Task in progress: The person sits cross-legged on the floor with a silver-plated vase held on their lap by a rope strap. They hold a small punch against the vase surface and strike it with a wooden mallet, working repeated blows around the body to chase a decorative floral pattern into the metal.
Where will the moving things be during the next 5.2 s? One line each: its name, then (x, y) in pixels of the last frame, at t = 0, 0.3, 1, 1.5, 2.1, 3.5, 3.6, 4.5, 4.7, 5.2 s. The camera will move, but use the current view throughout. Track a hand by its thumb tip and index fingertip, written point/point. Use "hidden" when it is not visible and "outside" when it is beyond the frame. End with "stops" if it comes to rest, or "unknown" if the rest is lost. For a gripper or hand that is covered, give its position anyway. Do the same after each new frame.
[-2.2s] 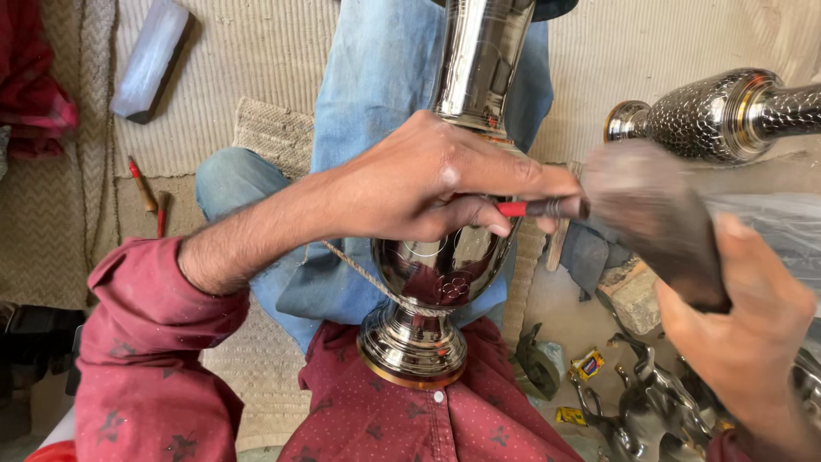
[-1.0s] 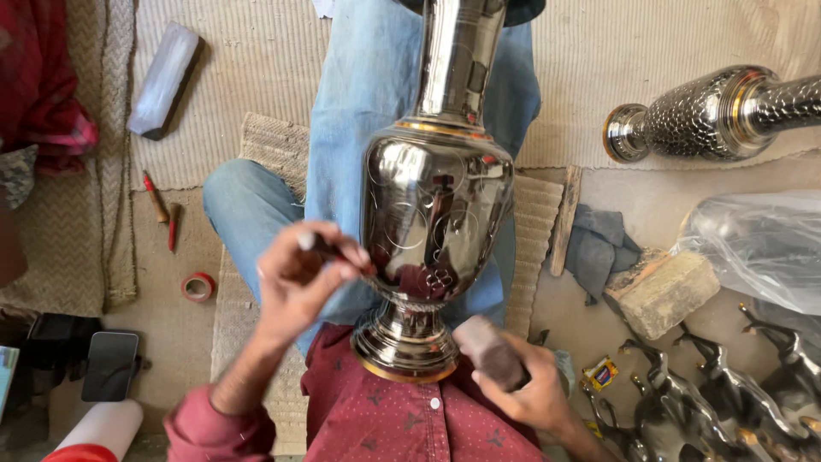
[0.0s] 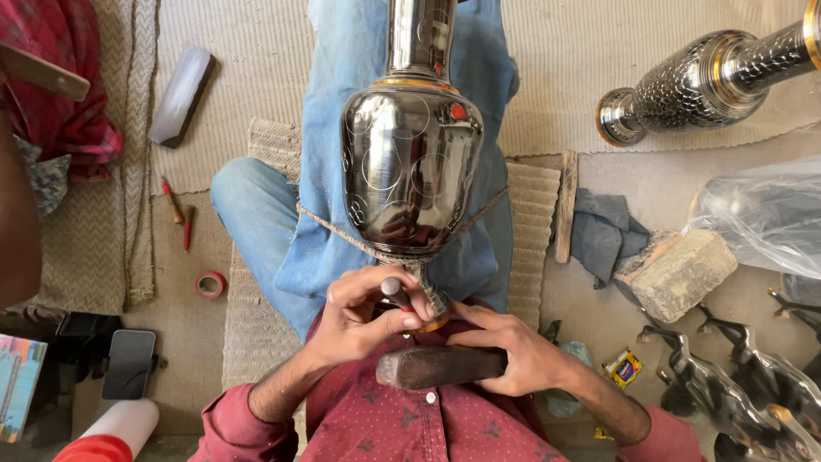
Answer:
small metal punch with red band: (402, 299) (357, 253) (464, 131) (356, 231) (371, 293) (517, 153) (514, 158) (444, 151) (436, 148) (514, 160)
dark wooden mallet: (443, 367) (482, 321) (572, 230) (477, 282) (442, 309) (595, 200) (622, 204) (549, 122) (558, 115) (554, 185)
left hand: (412, 316)/(412, 285) (373, 269)/(362, 230) (462, 160)/(482, 87) (370, 250)/(351, 197) (387, 313)/(375, 270) (485, 171)/(551, 121) (480, 173)/(547, 128) (449, 159)/(439, 126) (446, 157)/(432, 128) (486, 173)/(533, 129)
right hand: (475, 381)/(452, 344) (490, 345)/(488, 303) (506, 292)/(526, 264) (467, 342)/(467, 301) (456, 369)/(456, 320) (538, 255)/(569, 231) (550, 249)/(596, 223) (630, 170)/(623, 104) (631, 171)/(631, 90) (565, 223)/(599, 171)

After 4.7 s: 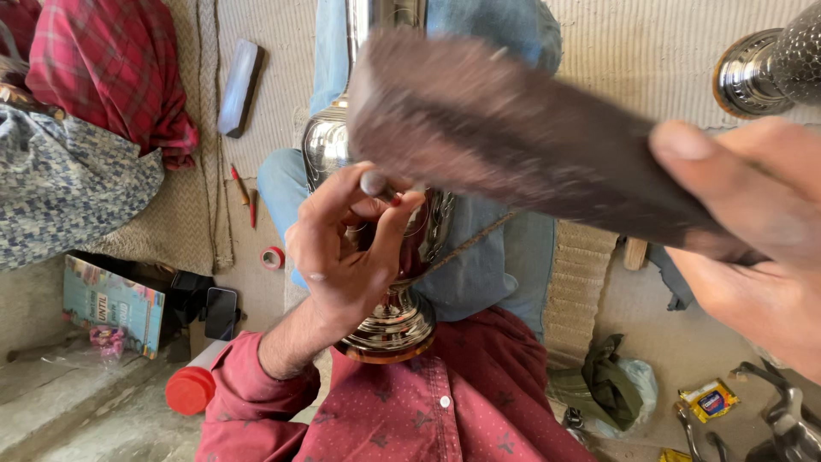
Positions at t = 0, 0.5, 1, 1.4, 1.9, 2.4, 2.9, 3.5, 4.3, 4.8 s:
small metal punch with red band: (384, 191) (484, 205) (488, 219) (441, 195) (398, 202) (358, 208) (430, 191) (521, 234) (525, 218) (527, 242)
dark wooden mallet: (545, 148) (581, 213) (650, 229) (642, 146) (492, 202) (519, 111) (547, 146) (587, 243) (594, 269) (666, 276)
left hand: (404, 196)/(371, 171) (454, 216)/(506, 168) (442, 229)/(525, 193) (428, 207)/(453, 161) (384, 227)/(333, 214) (397, 213)/(354, 194) (433, 207)/(425, 188) (486, 250)/(558, 207) (494, 242)/(582, 205) (489, 255)/(579, 237)
right hand: (663, 225)/(643, 124) (598, 259)/(637, 206) (574, 264)/(638, 226) (612, 240)/(616, 178) (659, 222)/(558, 161) (679, 187)/(607, 99) (657, 216)/(628, 117) (586, 286)/(613, 252) (554, 291)/(616, 261) (566, 284)/(653, 263)

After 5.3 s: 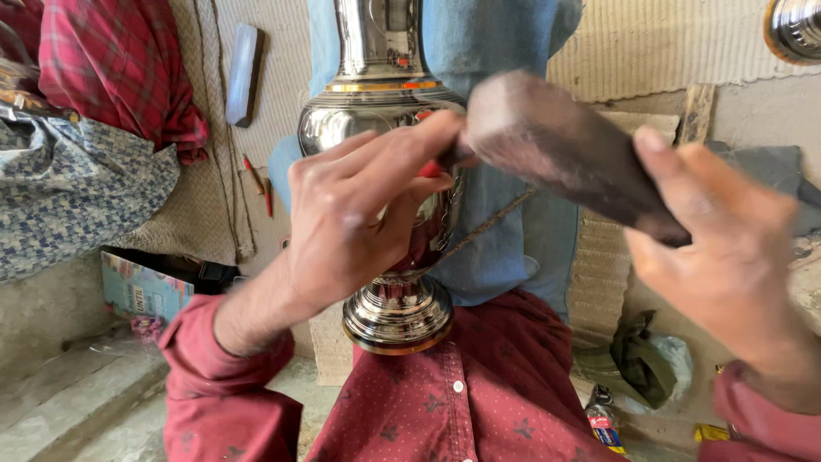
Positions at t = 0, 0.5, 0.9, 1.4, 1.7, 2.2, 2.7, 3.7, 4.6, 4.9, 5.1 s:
small metal punch with red band: (443, 160) (364, 186) (335, 180) (397, 172) (438, 167) (467, 223) (414, 214) (447, 225) (474, 279) (467, 296) (467, 282)
dark wooden mallet: (575, 154) (461, 108) (511, 105) (496, 138) (594, 129) (566, 219) (547, 225) (545, 210) (543, 288) (530, 302) (534, 290)
left hand: (440, 163)/(465, 117) (387, 188)/(341, 183) (386, 181)/(311, 171) (392, 182)/(358, 176) (437, 185)/(434, 144) (441, 235)/(487, 198) (413, 230)/(428, 194) (426, 233)/(459, 206) (453, 290)/(507, 274) (446, 302)/(501, 297) (449, 295)/(501, 282)
right hand: (629, 203)/(648, 130) (655, 162)/(558, 98) (668, 155)/(563, 73) (645, 164)/(569, 91) (650, 205)/(642, 114) (555, 266)/(603, 221) (529, 269)/(572, 223) (574, 258)/(587, 203) (509, 320)/(558, 283) (515, 313)/(548, 306) (518, 304)/(548, 289)

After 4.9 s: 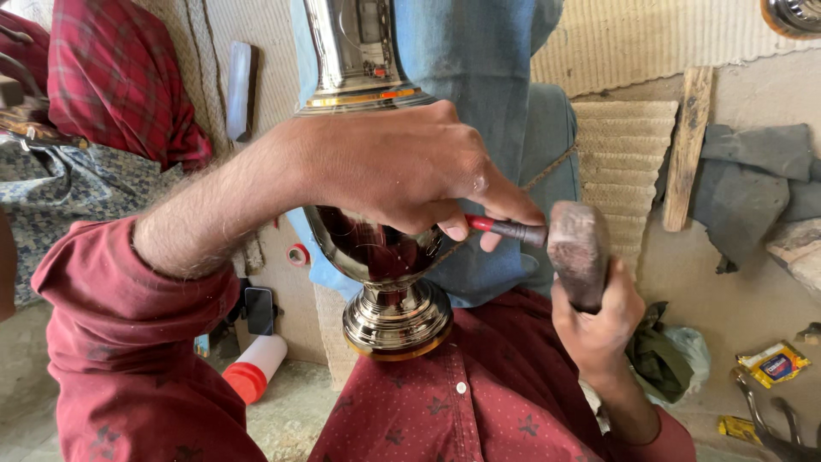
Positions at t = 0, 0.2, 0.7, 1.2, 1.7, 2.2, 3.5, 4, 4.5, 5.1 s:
small metal punch with red band: (502, 228) (502, 205) (488, 143) (472, 173) (476, 240) (489, 217) (415, 132) (367, 149) (320, 164) (440, 242)
dark wooden mallet: (580, 254) (584, 238) (649, 199) (705, 283) (655, 286) (595, 246) (578, 83) (509, 77) (647, 244) (734, 246)
left hand: (471, 241)/(554, 225) (476, 229)/(556, 197) (455, 179)/(509, 123) (438, 197)/(504, 144) (440, 252)/(522, 252) (465, 226)/(545, 223) (405, 158)/(402, 100) (395, 154)/(349, 128) (362, 187)/(305, 140) (422, 249)/(444, 219)
right hand: (558, 272)/(608, 254) (562, 260)/(605, 234) (574, 250)/(655, 197) (602, 263)/(772, 277) (552, 257)/(634, 256) (556, 253)/(623, 237) (640, 166)/(690, 34) (645, 116)/(579, 3) (478, 239)/(600, 175) (601, 301)/(696, 275)

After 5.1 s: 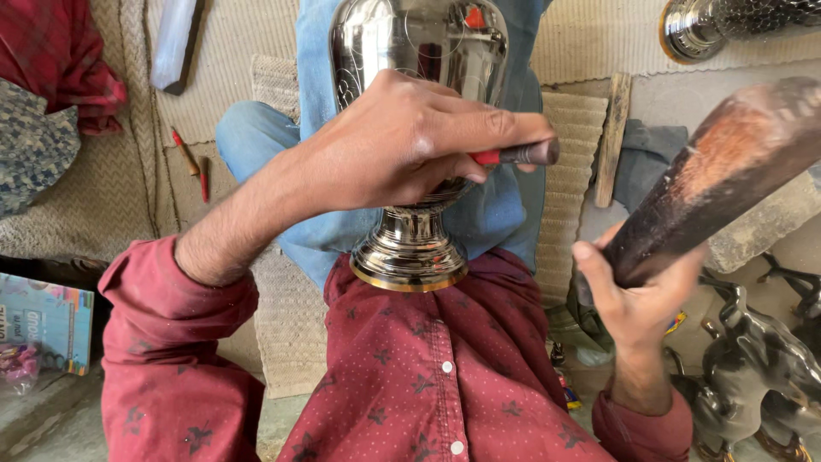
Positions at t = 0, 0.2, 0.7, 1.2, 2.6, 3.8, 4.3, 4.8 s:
small metal punch with red band: (511, 155) (512, 159) (417, 141) hidden (468, 159) hidden hidden (482, 178)
dark wooden mallet: (699, 186) (717, 266) (570, 109) (566, 148) (581, 151) (475, 155) (530, 149) (605, 174)
left hand: (474, 173)/(536, 118) (471, 177)/(548, 124) (434, 155)/(409, 121) (424, 163)/(403, 149) (451, 173)/(490, 129) (403, 201)/(317, 178) (428, 181)/(410, 183) (461, 188)/(493, 156)
right hand: (590, 247)/(669, 214) (631, 254)/(790, 238) (683, 208)/(689, 119) (696, 203)/(655, 105) (628, 200)/(671, 157) (685, 196)/(575, 158) (700, 208)/(588, 131) (653, 235)/(688, 163)

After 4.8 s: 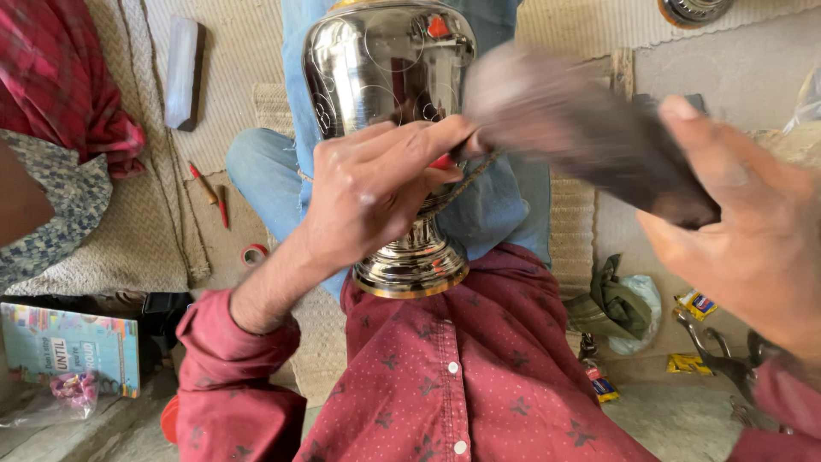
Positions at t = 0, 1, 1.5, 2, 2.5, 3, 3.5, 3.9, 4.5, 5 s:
small metal punch with red band: (457, 153) (487, 216) (492, 207) (494, 150) (492, 101) (492, 121) (452, 63) (421, 55) hidden hidden
dark wooden mallet: (590, 135) (656, 278) (563, 235) (688, 223) (745, 196) (650, 150) (809, 41) outside (378, 13) (451, 72)
left hand: (441, 167)/(462, 128) (456, 228)/(528, 213) (462, 215)/(538, 202) (452, 181)/(543, 133) (459, 141)/(541, 72) (457, 153)/(543, 91) (430, 106)/(458, 7) (416, 89)/outside (380, 156)/(288, 128) (383, 161)/(282, 142)
right hand: (654, 194)/(668, 108) (556, 241)/(589, 242) (543, 235)/(605, 225) (584, 223)/(705, 210) (633, 202)/(780, 176) (614, 193)/(724, 143) (711, 107)/(737, 108) (675, 72)/outside (667, 15)/outside (720, 62)/outside

